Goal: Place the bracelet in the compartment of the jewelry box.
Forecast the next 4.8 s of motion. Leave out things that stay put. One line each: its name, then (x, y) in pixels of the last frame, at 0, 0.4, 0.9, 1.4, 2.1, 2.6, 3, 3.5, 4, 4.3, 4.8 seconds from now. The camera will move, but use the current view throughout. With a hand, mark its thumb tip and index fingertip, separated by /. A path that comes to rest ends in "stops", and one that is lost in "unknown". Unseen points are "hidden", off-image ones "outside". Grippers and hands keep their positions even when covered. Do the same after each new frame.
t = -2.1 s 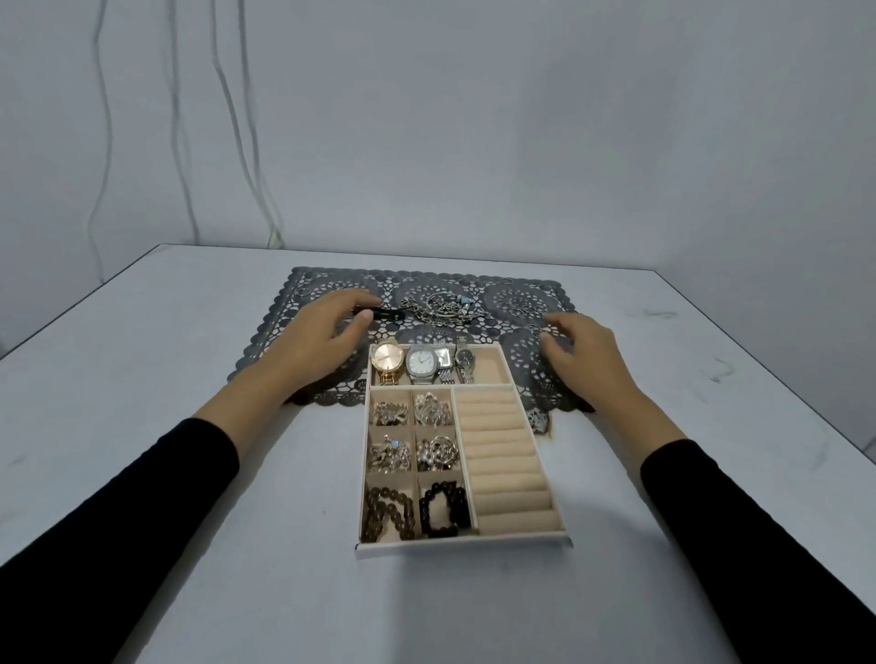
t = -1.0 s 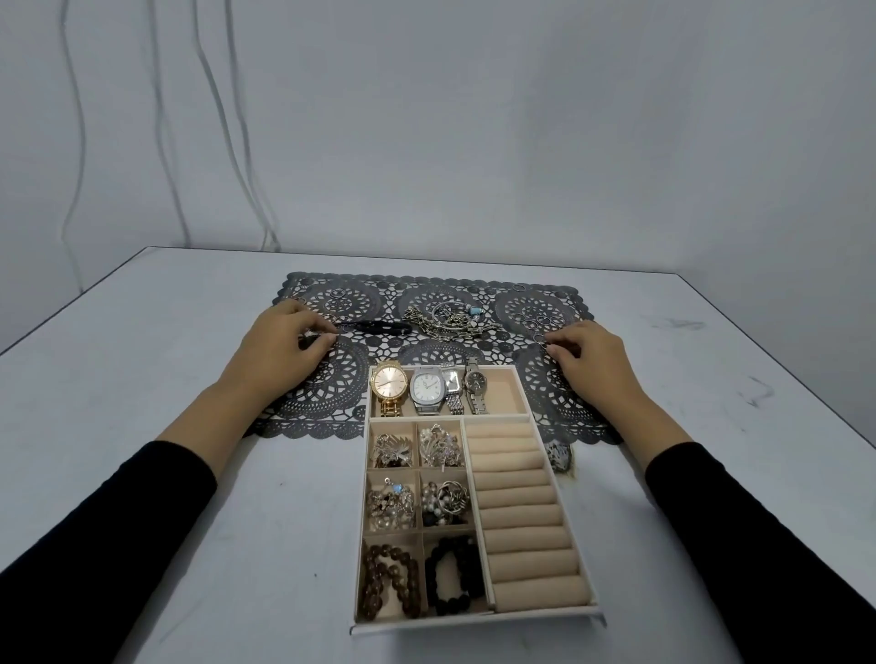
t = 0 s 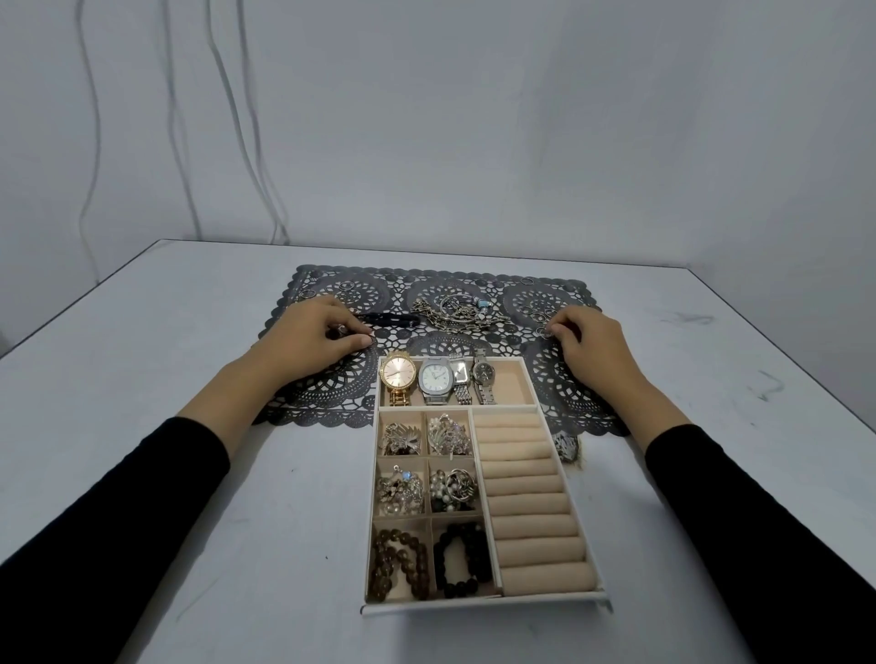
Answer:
thin metal ring: hidden (541, 334) (553, 330) (568, 334) (524, 422) stops
thin metal ring: hidden (374, 336) (367, 323) (416, 332) (483, 366) (485, 374) (487, 376) (484, 386) (493, 416) stops
left hand: (370, 336)/(371, 329) (370, 336)/(370, 334) (363, 318)/(364, 317) (412, 330)/(409, 330) (477, 363)/(475, 361) (480, 373)/(479, 371) (482, 376)/(477, 373) (481, 383)/(479, 383) (498, 412)/(492, 406) (501, 422)/(495, 415) (499, 418)/(500, 411)
right hand: (558, 323)/(549, 329) (545, 332)/(544, 332) (559, 331)/(556, 323) (576, 344)/(577, 329) (533, 423)/(526, 414) (529, 426)/(518, 421) (524, 416)/(519, 406) (529, 418)/(522, 402) (554, 399)/(555, 380) (557, 400)/(557, 373) (556, 400)/(557, 370)

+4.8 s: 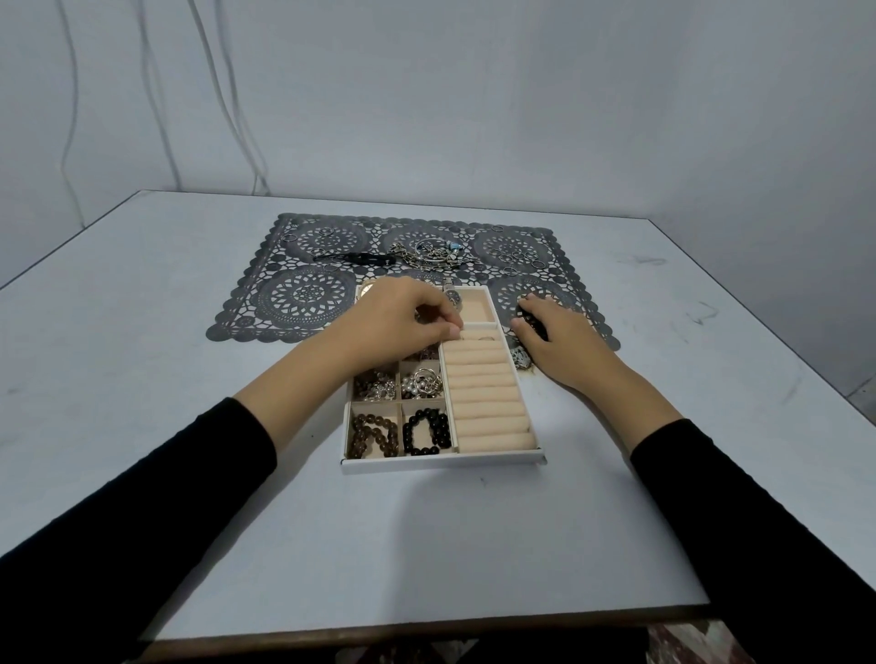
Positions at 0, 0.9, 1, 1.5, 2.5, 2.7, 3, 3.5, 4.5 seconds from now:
thin metal ring: hidden hidden hidden hidden (524, 266) (523, 263) (523, 256) (509, 252) (486, 347)
thin metal ring: hidden hidden hidden hidden (339, 270) (340, 271) (340, 268) (342, 247) (437, 310)
left hand: (461, 329)/(463, 325) (413, 277)/(419, 270) (382, 266)/(386, 259) (314, 267)/(315, 260) (338, 263)/(334, 262) (339, 265)/(333, 262) (336, 263)/(334, 259) (336, 238)/(335, 236) (432, 302)/(431, 298)
right hand: (515, 320)/(518, 298) (533, 294)/(536, 279) (533, 288)/(538, 268) (531, 269)/(534, 286) (527, 262)/(528, 257) (526, 263)/(526, 256) (531, 257)/(521, 251) (516, 254)/(515, 241) (496, 343)/(483, 341)

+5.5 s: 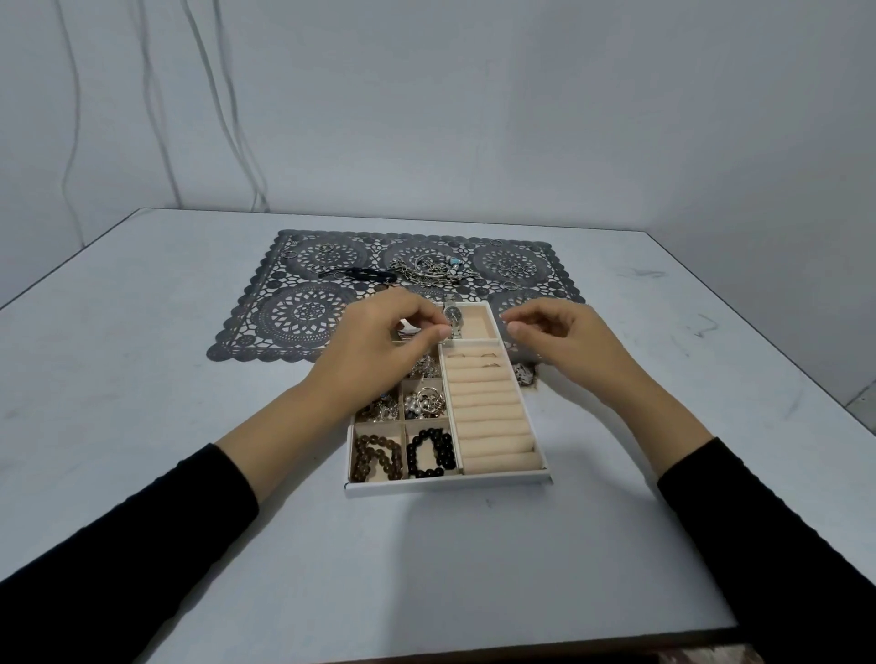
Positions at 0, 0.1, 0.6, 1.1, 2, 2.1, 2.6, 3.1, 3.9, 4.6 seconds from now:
thin metal ring: (450, 337) (453, 339) (463, 362) stops
left hand: (448, 330)/(448, 322) (452, 331)/(452, 327) (469, 354)/(466, 349) (465, 350)/(470, 342) (471, 359)/(468, 348) (471, 357)/(467, 345) (357, 276)/(363, 270) (328, 280)/(326, 269) (343, 266)/(345, 266) (336, 278)/(338, 271)
right hand: (510, 328)/(502, 319) (525, 317)/(518, 304) (515, 337)/(522, 316) (515, 337)/(523, 313) (516, 338)/(522, 313) (516, 337)/(522, 313) (527, 311)/(530, 294) (510, 286)/(517, 280) stops

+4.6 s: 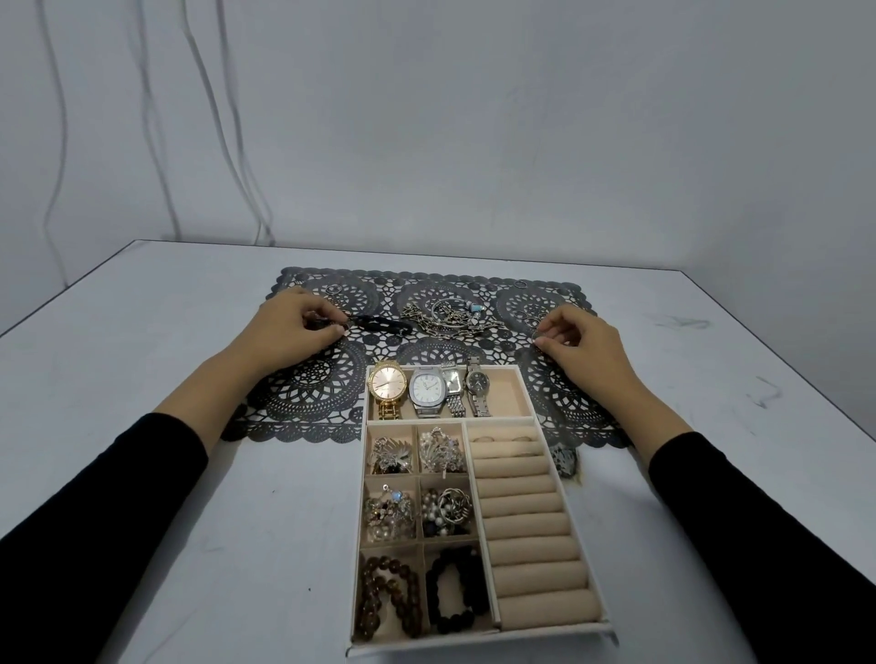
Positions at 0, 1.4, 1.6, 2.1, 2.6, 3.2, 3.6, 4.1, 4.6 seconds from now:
thin metal ring: (534, 338) (532, 456) (532, 470) stops
thin metal ring: (346, 329) (452, 378) (465, 391) (467, 397) (471, 403) (490, 450) (496, 461) stops
left hand: (343, 328)/(346, 321) (449, 379)/(449, 377) (461, 393)/(463, 387) (464, 397)/(464, 395) (465, 402)/(468, 401) (497, 447)/(497, 445) (508, 462)/(509, 456) (504, 468)/(515, 464) (502, 473)/(504, 460)
right hand: (539, 341)/(541, 333) (547, 457)/(535, 448) (546, 465)/(534, 460) (540, 467)/(531, 456) (534, 473)/(528, 460) (551, 412)/(553, 373) (547, 419)/(548, 386) stops

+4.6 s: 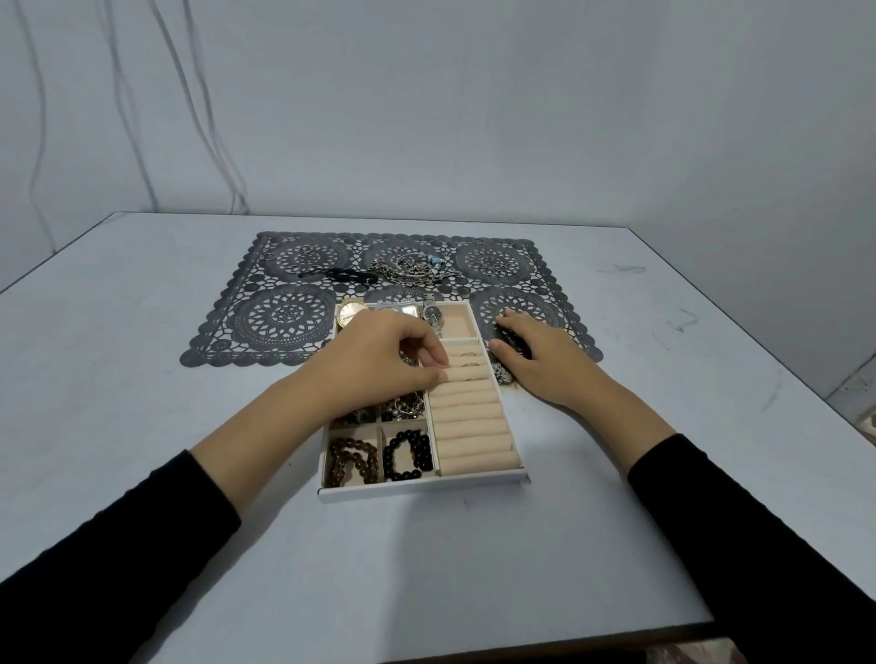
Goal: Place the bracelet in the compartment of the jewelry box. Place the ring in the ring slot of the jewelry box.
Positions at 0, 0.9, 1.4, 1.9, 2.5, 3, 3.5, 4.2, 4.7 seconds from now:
thin metal ring: hidden hidden hidden (485, 271) (485, 269) (481, 266) (482, 259) (475, 255) (482, 309)
thin metal ring: hidden hidden hidden hidden (314, 259) (318, 261) (319, 261) (324, 235) (389, 305)
left hand: (446, 375)/(449, 364) (304, 284)/(304, 273) (306, 263)/(313, 261) (309, 260)/(315, 261) (313, 252)/(311, 259) (321, 254)/(314, 257) (318, 256)/(315, 255) (321, 227)/(319, 232) (384, 300)/(383, 295)
right hand: (492, 341)/(497, 315) (493, 283)/(498, 272) (486, 266)/(490, 266) (487, 269)/(488, 271) (487, 270)/(487, 265) (484, 266)/(482, 261) (487, 259)/(480, 253) (481, 258)/(480, 244) (491, 313)/(487, 296)

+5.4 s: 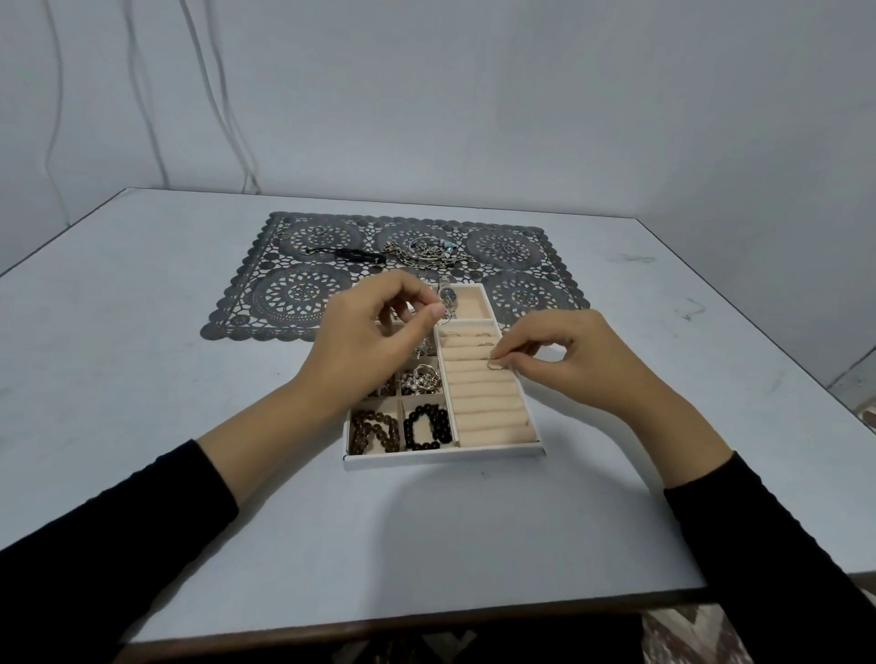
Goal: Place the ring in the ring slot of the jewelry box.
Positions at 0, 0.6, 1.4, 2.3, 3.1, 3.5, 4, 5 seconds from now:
thin metal ring: (443, 315) (443, 319) (449, 329) (466, 368) (466, 367) (464, 368) (459, 373) (459, 373)
left hand: (439, 308)/(438, 303) (439, 313)/(437, 306) (448, 322)/(446, 316) (472, 364)/(471, 359) (475, 361)/(472, 353) (471, 364)/(468, 355) (449, 325)/(448, 322) (310, 245)/(313, 243)
right hand: (506, 355)/(495, 353) (497, 358)/(492, 349) (515, 316)/(507, 310) (515, 327)/(517, 306) (515, 326)/(516, 308) (515, 326)/(517, 307) (517, 322)/(517, 302) (502, 255)/(502, 263)

